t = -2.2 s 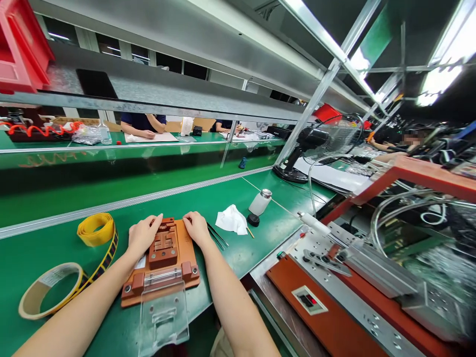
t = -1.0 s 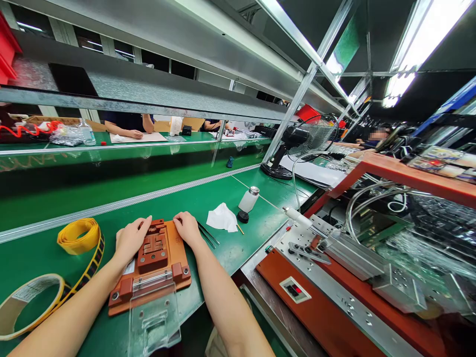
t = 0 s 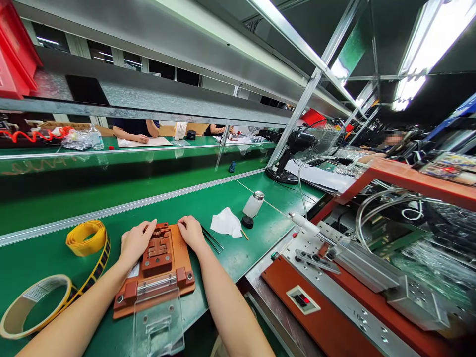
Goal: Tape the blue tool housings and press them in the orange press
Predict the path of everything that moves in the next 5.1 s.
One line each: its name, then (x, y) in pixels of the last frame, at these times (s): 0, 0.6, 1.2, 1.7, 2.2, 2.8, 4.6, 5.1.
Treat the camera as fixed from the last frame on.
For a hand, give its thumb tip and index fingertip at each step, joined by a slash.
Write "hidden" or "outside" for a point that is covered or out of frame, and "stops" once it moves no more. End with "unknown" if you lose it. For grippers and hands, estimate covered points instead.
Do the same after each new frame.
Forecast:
right hand: (180, 223)/(177, 225) (180, 223)/(177, 226) (180, 223)/(177, 226) (180, 224)/(177, 225) (178, 225)/(176, 220) (177, 225)/(178, 221) (172, 227)/(176, 220) (171, 227)/(175, 219)

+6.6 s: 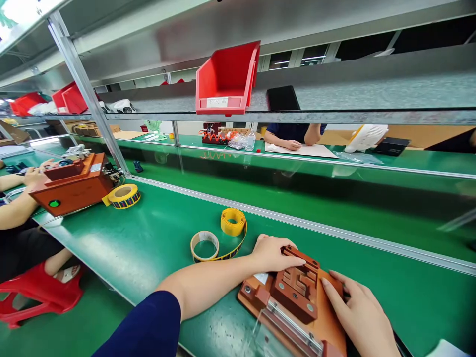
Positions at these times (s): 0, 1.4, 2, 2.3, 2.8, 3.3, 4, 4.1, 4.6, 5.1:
blue tool housing: outside outside outside outside outside outside (441, 234) (426, 229) (357, 204) (313, 228)
left hand: (309, 265)/(298, 253) (308, 263)/(298, 251) (306, 261)/(299, 251) (303, 258)/(298, 251) (285, 243)/(284, 240) (318, 255)/(314, 249) (308, 252)/(307, 244) (308, 254)/(304, 243) (305, 243)/(302, 239) (310, 217)/(317, 226)
right hand: (325, 280)/(328, 274) (325, 279)/(326, 276) (324, 280)/(327, 277) (323, 280)/(326, 275) (311, 267)/(311, 255) (363, 260)/(362, 253) (444, 204)/(444, 210) unknown

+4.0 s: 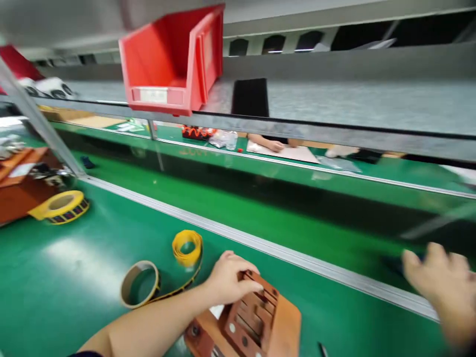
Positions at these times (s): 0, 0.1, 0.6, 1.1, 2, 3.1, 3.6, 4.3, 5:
blue tool housing: (398, 265) (385, 260) (319, 234) (255, 281) (251, 299) (246, 320) stops
clear hinged jig lid: outside outside outside outside outside outside (239, 351) outside outside
black tweezers: (323, 350) (323, 350) (323, 350) (323, 350) (323, 350) (323, 350) outside outside outside
yellow label strip roll: (182, 261) (182, 261) (182, 261) (182, 261) (182, 261) (182, 261) (182, 261) (169, 267) (158, 291)
left hand: (260, 287)/(260, 276) (260, 290)/(258, 275) (257, 279)/(256, 271) (256, 262)/(268, 267) outside outside/(228, 311) outside/(234, 316) (205, 250)/(199, 242) (183, 266)/(181, 258)

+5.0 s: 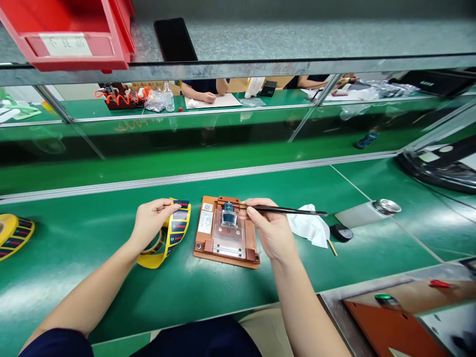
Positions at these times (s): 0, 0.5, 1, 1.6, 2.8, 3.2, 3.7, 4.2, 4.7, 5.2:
clear hinged jig lid: (229, 231) (229, 231) (229, 231) (229, 231) (229, 231) (231, 233) (229, 284) stops
black tweezers: (281, 210) (218, 194) (260, 192) (260, 192) (261, 195) (292, 195) (275, 228) stops
yellow label strip roll: (170, 230) (171, 237) (168, 228) (168, 220) stops
small dark logo sticker: hidden (183, 213) (223, 209) (231, 217) (230, 217) (230, 218) (230, 219) (230, 219) (228, 217) (236, 227)
left hand: (180, 205)/(175, 206) (183, 214)/(179, 215) (191, 203)/(179, 204) (227, 262)/(232, 240) (231, 255)/(234, 227) (233, 249)/(232, 215) (218, 303)/(237, 310) (216, 298)/(238, 303) (221, 305)/(238, 304) (231, 208)/(228, 193)
right hand: (248, 209)/(248, 205) (206, 196)/(209, 196) (239, 194)/(240, 196) (244, 199)/(244, 201) (244, 201)/(245, 203) (272, 193)/(269, 197) (274, 238)/(274, 230) (239, 228)/(227, 223) (234, 218)/(233, 210) (228, 236)/(239, 218)

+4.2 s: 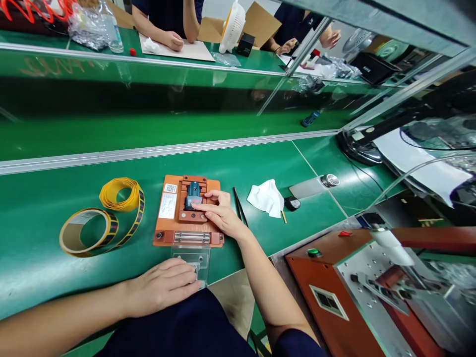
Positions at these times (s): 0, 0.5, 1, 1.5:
blue tool housing: (193, 196) (192, 195) (195, 203) (221, 210)
small dark logo sticker: (194, 201) (192, 199) (197, 218) (228, 229)
left hand: (178, 284)/(201, 285) (183, 292)/(200, 288) (191, 196)/(190, 174) (228, 206)/(222, 182)
right hand: (203, 209)/(192, 204) (199, 198)/(198, 190) (189, 225)/(203, 202) (238, 210)/(225, 220)

